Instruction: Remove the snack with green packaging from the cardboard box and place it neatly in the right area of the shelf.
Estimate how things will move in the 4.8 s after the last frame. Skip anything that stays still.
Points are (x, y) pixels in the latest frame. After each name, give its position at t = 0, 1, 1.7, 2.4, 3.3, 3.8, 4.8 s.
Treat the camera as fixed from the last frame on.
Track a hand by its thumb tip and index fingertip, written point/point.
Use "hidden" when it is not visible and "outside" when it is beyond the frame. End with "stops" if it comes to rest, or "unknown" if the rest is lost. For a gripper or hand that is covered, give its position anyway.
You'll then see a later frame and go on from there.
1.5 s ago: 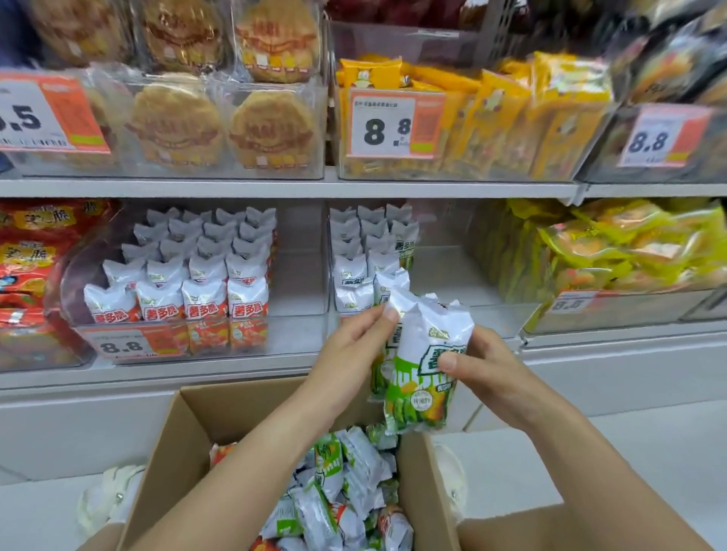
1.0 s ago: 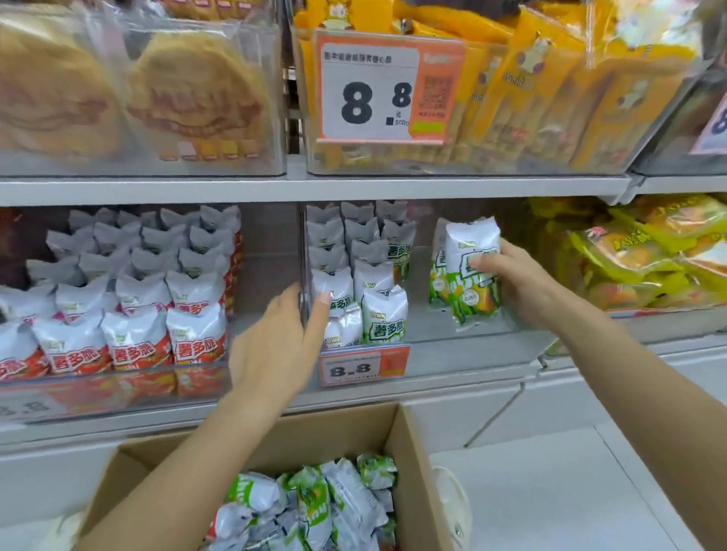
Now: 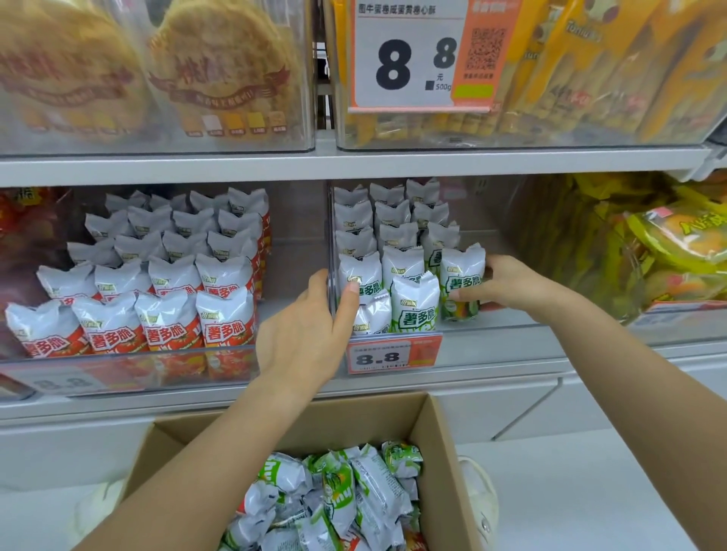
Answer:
pair of green and white snack packets: (459, 279) (448, 267) stops
green and white snack packet: (338, 486) (338, 486) (339, 486) (309, 472) (305, 464) (449, 290) (460, 314)
green and white snack packet: hidden outside (363, 474) (349, 478) (418, 444) (627, 295) (567, 292)
left hand: (350, 278)/(324, 255) (301, 426)/(303, 378) (322, 493)/(327, 455) (320, 479)/(306, 445) (305, 530)/(328, 472) (470, 327)/(437, 276) (369, 250)/(352, 211)
right hand: (449, 298)/(450, 278) (427, 420)/(413, 399) (364, 520)/(363, 460) (342, 497)/(365, 458) (425, 393)/(416, 392) (652, 264)/(633, 274) (548, 284)/(580, 258)

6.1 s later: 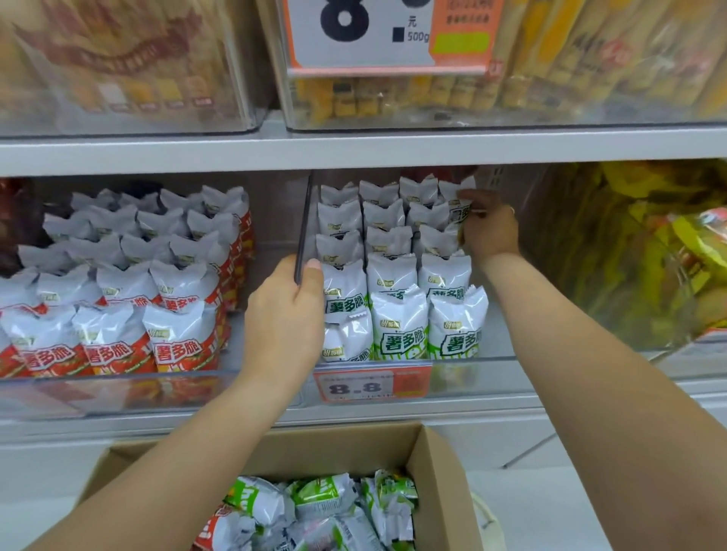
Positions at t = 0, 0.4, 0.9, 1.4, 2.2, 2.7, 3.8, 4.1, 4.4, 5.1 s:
green and white snack packet: hidden hidden hidden outside outside outside (525, 307) (535, 300) (510, 304) (490, 296)
green and white snack packet: hidden outside outside outside outside outside (661, 293) (630, 292) (533, 273) (517, 259)
left hand: (306, 253)/(319, 271) (304, 292)/(291, 258) outside outside outside outside (544, 337)/(509, 271) (558, 301)/(532, 255) (512, 308)/(498, 234) (335, 246)/(302, 229)
right hand: (480, 218)/(464, 196) (502, 266)/(482, 243) outside outside/(293, 539) outside (290, 548)/(274, 545) (618, 289)/(678, 245) (596, 296)/(637, 256) (523, 273)/(530, 250) (483, 272)/(505, 246)

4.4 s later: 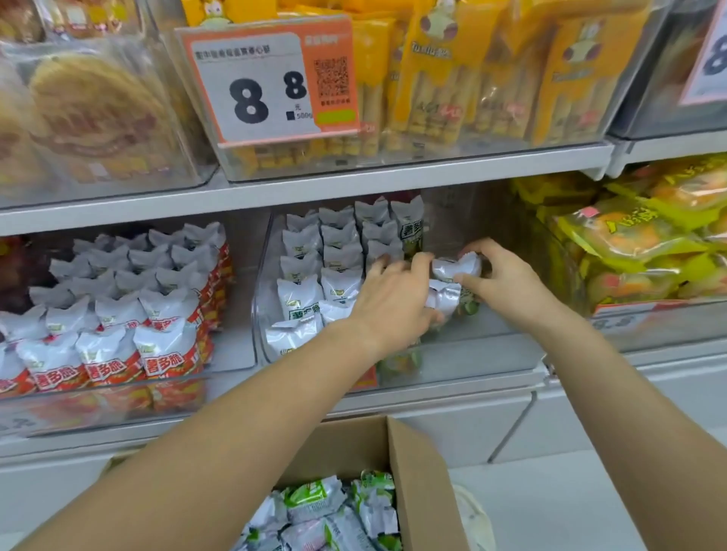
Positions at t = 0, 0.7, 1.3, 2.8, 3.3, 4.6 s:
green and white snack packet: (443, 301) (432, 296) (429, 283) (426, 248) stops
green and white snack packet: (457, 273) (445, 263) (416, 235) (417, 225) stops
left hand: (444, 304)/(428, 243) (285, 265)/(262, 253) (279, 283)/(278, 270) (218, 510)/(243, 484) outside outside
right hand: (454, 274)/(459, 254) (423, 276)/(442, 252) (416, 245)/(425, 224) (361, 437)/(338, 428) outside outside

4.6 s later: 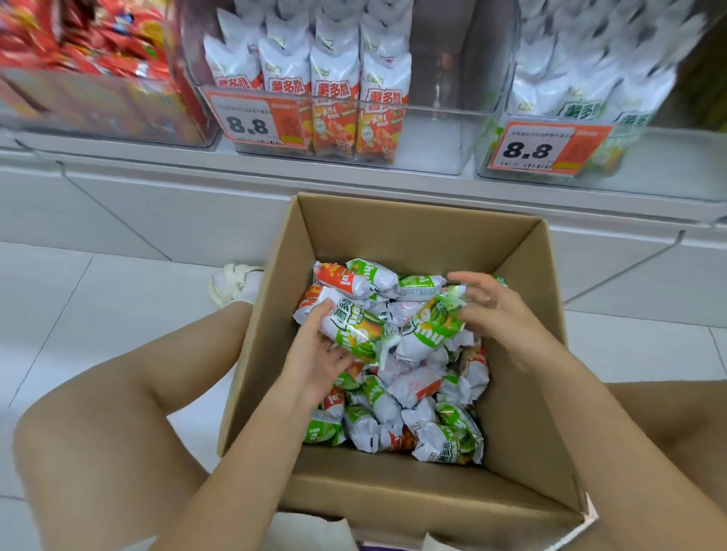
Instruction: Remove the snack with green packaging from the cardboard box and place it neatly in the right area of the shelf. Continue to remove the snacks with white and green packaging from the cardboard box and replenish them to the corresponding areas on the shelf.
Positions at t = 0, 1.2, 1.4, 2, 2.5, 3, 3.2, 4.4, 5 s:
green and white snack packet: (354, 326) (423, 290) (538, 199) outside (695, 61) (687, 62) stops
green and white snack packet: (432, 324) (470, 291) (588, 210) outside (695, 114) (668, 120) (666, 120) (673, 123) (673, 123)
pair of red and white snack packets: hidden hidden hidden hidden hidden hidden hidden (345, 278) (379, 286)
left hand: (337, 303)/(352, 309) (433, 259)/(458, 261) (569, 177)/(572, 170) outside/(724, 9) (685, 65)/(655, 49) (662, 102)/(629, 77) (649, 109)/(636, 67) (343, 320)/(342, 292) (362, 313)/(382, 283)
right hand: (453, 311)/(442, 277) (473, 291)/(451, 265) (604, 193)/(561, 171) outside (696, 116)/outside (697, 101)/(700, 133) (698, 99)/(703, 127) (480, 321)/(478, 311) (414, 285)/(408, 300)

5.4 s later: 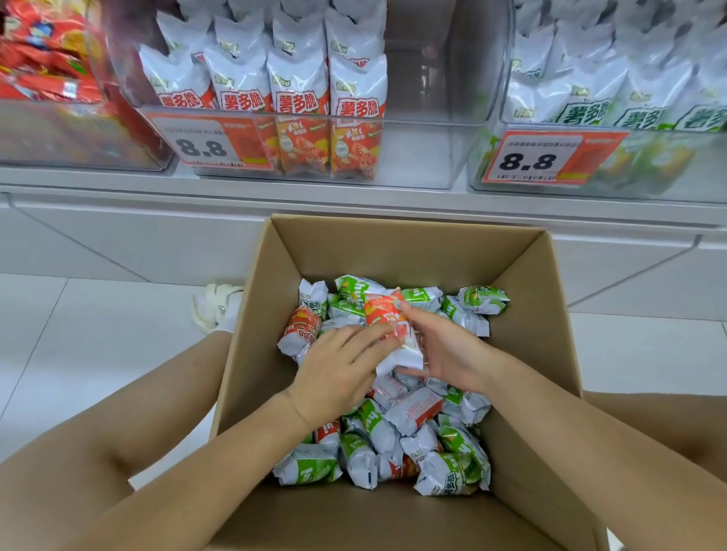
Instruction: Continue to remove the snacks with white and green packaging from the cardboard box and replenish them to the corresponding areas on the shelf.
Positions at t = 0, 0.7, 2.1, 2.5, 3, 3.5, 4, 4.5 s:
pair of red and white snack packets: (392, 329) (378, 330) (417, 338) (422, 308) (423, 133) outside outside outside
left hand: (375, 355)/(397, 331) (400, 347)/(376, 296) (372, 350)/(384, 270) (387, 243)/(361, 250) (379, 10)/(400, 56) (267, 64)/(248, 71) (260, 62)/(247, 66) (253, 58)/(244, 64)
right hand: (398, 303)/(376, 324) (385, 309)/(378, 314) (435, 287)/(401, 313) (461, 296)/(400, 279) (464, 89)/(405, 93) outside outside outside/(426, 15)

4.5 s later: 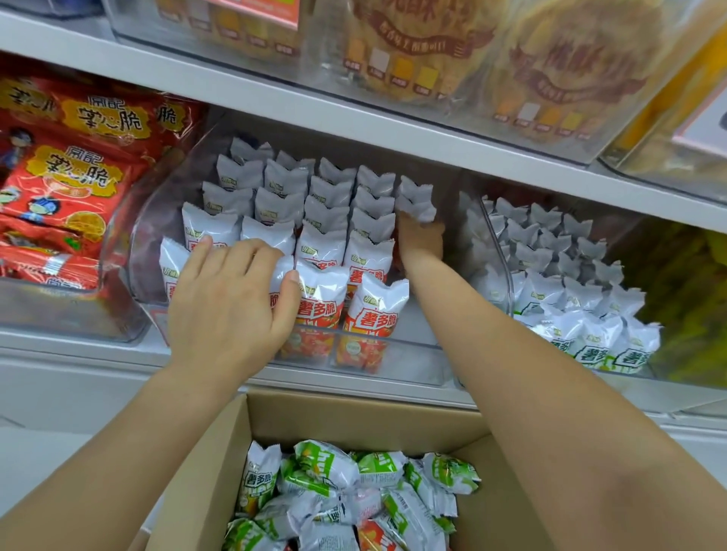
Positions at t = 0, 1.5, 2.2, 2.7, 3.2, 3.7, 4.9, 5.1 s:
pair of red and white snack packets: (415, 204) (408, 219) stops
green and white snack packet: hidden hidden outside outside outside (685, 506) (624, 269) (625, 264)
green and white snack packet: outside outside outside outside outside outside (631, 277) (632, 271)
left hand: (282, 266)/(264, 260) outside/(307, 535) outside outside (453, 514)/(422, 511) outside/(660, 539) (566, 282)/(516, 256) (565, 283)/(512, 256)
right hand: (397, 214)/(415, 223) (463, 453)/(417, 474) outside outside outside/(514, 534) outside/(695, 550) (620, 260)/(616, 261) (621, 255)/(620, 258)

